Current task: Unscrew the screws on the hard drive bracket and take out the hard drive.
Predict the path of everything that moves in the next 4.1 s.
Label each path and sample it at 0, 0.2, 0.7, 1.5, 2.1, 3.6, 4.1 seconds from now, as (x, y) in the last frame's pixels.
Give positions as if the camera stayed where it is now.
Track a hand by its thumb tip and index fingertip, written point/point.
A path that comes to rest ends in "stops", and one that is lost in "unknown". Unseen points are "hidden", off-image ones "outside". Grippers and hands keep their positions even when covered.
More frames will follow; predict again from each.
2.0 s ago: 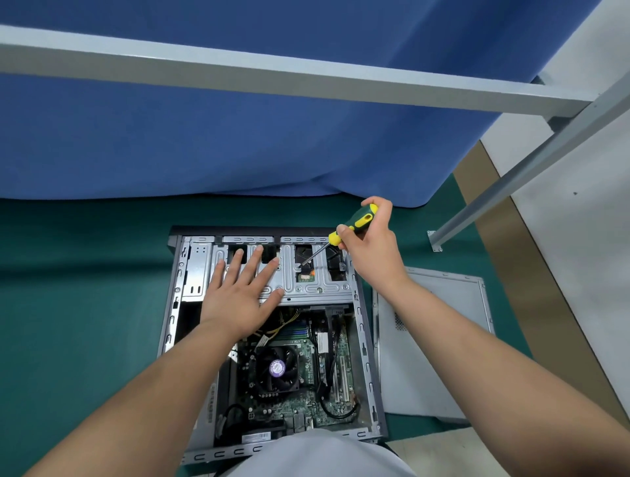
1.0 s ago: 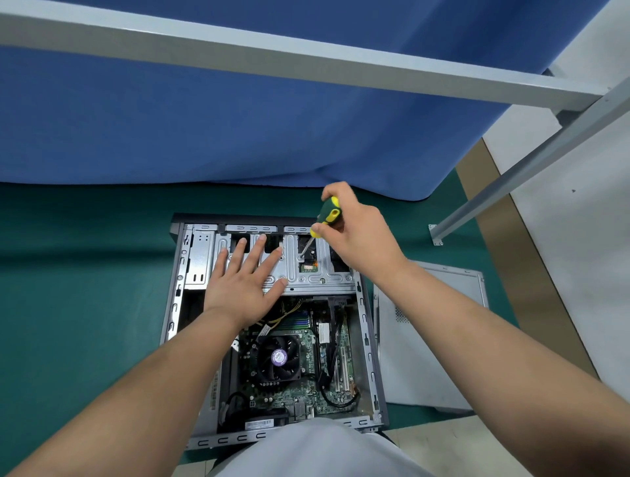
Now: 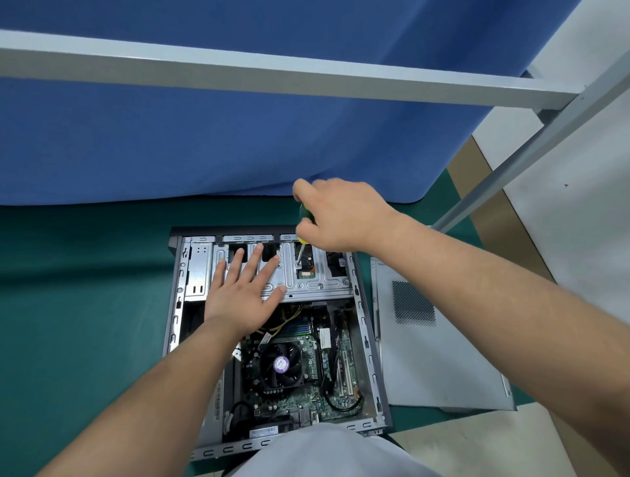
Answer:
green and yellow screwdriver: (304, 234) (308, 236) (311, 238) (310, 238) (313, 237) (351, 246) (343, 240)
left hand: (282, 284)/(274, 251) (283, 283)/(274, 251) (283, 283)/(275, 251) (282, 283)/(273, 252) (282, 283)/(273, 251) (296, 262)/(297, 262) (296, 260)/(295, 261)
right hand: (297, 212)/(308, 198) (302, 214)/(311, 203) (298, 210)/(317, 197) (301, 217)/(312, 209) (321, 234)/(310, 222) (359, 240)/(361, 234) (352, 233)/(356, 225)

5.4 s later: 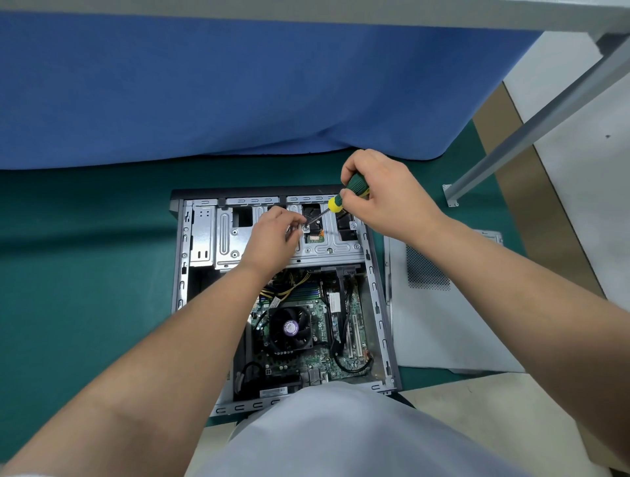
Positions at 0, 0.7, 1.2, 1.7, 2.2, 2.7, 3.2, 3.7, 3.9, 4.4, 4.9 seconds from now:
green and yellow screwdriver: (338, 202) (316, 200) (315, 196) (318, 197) (319, 195) (325, 194) (336, 195) (356, 199) (365, 201) (450, 196) (410, 229)
small silver screw: (304, 227) (306, 228) (305, 226) (308, 226) (309, 225) (308, 225) (311, 226) (313, 232) (317, 232) (350, 227) (391, 231)
left hand: (297, 230)/(304, 221) (300, 233)/(304, 221) (301, 234)/(303, 219) (329, 283)/(302, 211) (320, 270)/(297, 210) (319, 269)/(297, 210) (323, 273)/(298, 209) (316, 234)/(319, 227) (319, 237)/(323, 232) (348, 225)/(353, 228) (395, 230)/(405, 227)
right hand: (344, 191)/(347, 183) (318, 192)/(310, 177) (302, 170)/(321, 157) (315, 176)/(316, 162) (322, 179)/(322, 164) (340, 188)/(328, 183) (355, 188)/(345, 182) (377, 193)/(373, 181) (388, 192)/(389, 168) (432, 172)/(432, 177) (394, 235)/(399, 229)

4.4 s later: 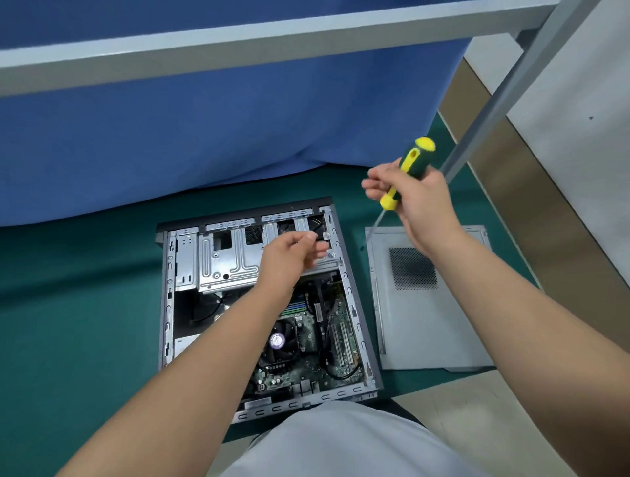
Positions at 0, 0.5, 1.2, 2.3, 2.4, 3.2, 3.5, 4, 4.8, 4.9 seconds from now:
green and yellow screwdriver: (393, 196) (373, 232) (397, 206) (388, 189) (390, 186) (372, 200) (360, 203) (355, 188) (347, 192) (343, 195)
small silver screw: (315, 237) (356, 236) (380, 214) (379, 198) (380, 196) hidden hidden hidden hidden hidden
left hand: (313, 235)/(319, 237) (360, 234)/(370, 230) (368, 202)/(372, 208) (332, 205)/(325, 199) (332, 206)/(325, 199) (350, 246)/(357, 252) (335, 251)/(336, 248) (310, 285)/(319, 240) (294, 282)/(314, 242) (294, 282)/(315, 242)
right hand: (372, 177)/(375, 181) (359, 240)/(363, 233) (388, 210)/(391, 214) (383, 194)/(384, 198) (387, 192)/(386, 196) (368, 177)/(388, 159) (349, 207)/(382, 157) (348, 193)/(370, 145) (341, 198)/(359, 154) (337, 202)/(351, 160)

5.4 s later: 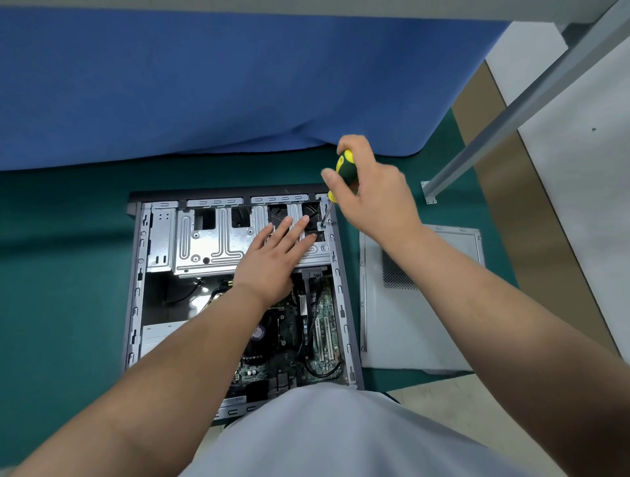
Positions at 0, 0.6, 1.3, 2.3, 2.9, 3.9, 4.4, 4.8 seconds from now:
green and yellow screwdriver: (337, 189) (335, 195) (340, 187) (338, 195) (337, 197) (363, 191) (373, 210) (389, 214)
left hand: (282, 270)/(310, 231) (281, 271)/(309, 231) (280, 271)/(309, 232) (280, 272)/(309, 232) (280, 272)/(309, 232) (295, 275)/(309, 224) (314, 240)/(326, 237) (322, 246)/(332, 239)
right hand: (330, 168)/(346, 154) (334, 173)/(339, 158) (331, 177)/(334, 155) (346, 188)/(332, 164) (352, 190)/(333, 175) (390, 186)/(379, 168) (403, 208)/(397, 189) (404, 199)/(406, 196)

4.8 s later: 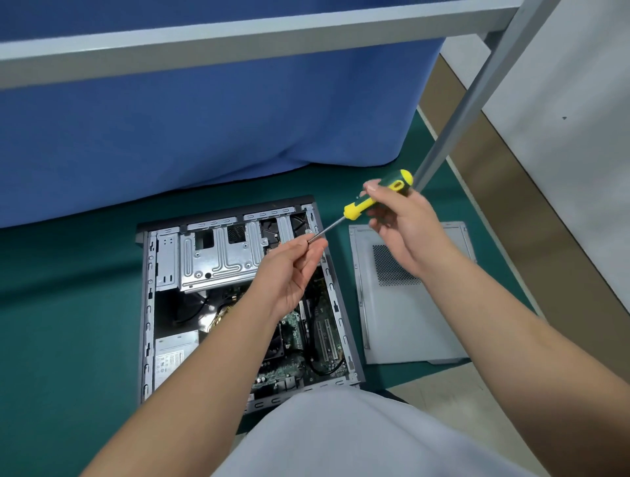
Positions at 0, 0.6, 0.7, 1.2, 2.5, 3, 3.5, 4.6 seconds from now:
green and yellow screwdriver: (357, 208) (392, 234) (396, 236) (398, 230) (373, 185) (400, 187) (380, 260) (367, 285)
small silver screw: (309, 241) (359, 239) (368, 235) (376, 223) (365, 194) stops
left hand: (307, 247)/(317, 240) (360, 238)/(360, 241) (369, 235)/(370, 236) (377, 218)/(365, 220) (314, 204)/(309, 200) (322, 207)/(313, 193) (271, 256)/(259, 232) (276, 271)/(260, 237)
right hand: (367, 192)/(369, 190) (372, 233)/(370, 224) (370, 235)/(370, 227) (375, 228)/(375, 224) (372, 193)/(374, 196) (381, 184)/(397, 199) (376, 260)/(371, 260) (363, 293)/(366, 270)

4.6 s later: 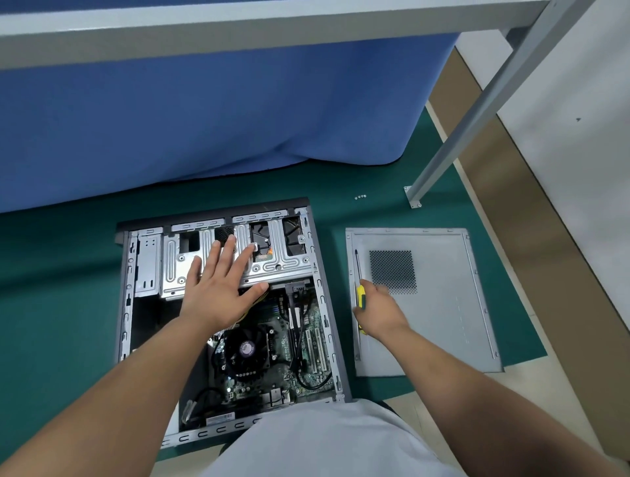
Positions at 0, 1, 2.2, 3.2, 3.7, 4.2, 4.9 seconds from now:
hard drive with green circuit board: (264, 249) (286, 286) (242, 332) (217, 254) (214, 250) (220, 251) (191, 253)
black SATA data cable: hidden hidden (297, 367) (265, 322) (262, 315) (270, 315) (283, 322)
black drive power cable: hidden hidden hidden (249, 303) (248, 290) (253, 292) (241, 288)
left hand: (264, 280)/(249, 242) (261, 316)/(257, 297) (227, 352)/(222, 338) (226, 282)/(188, 249) (226, 278)/(181, 251) (232, 278)/(192, 251) (205, 277)/(162, 256)
right hand: (357, 303)/(361, 278) (293, 314)/(303, 321) (284, 354)/(289, 334) (252, 287)/(246, 302) (249, 278)/(236, 288) (257, 277)/(248, 289) (281, 290)/(269, 291)

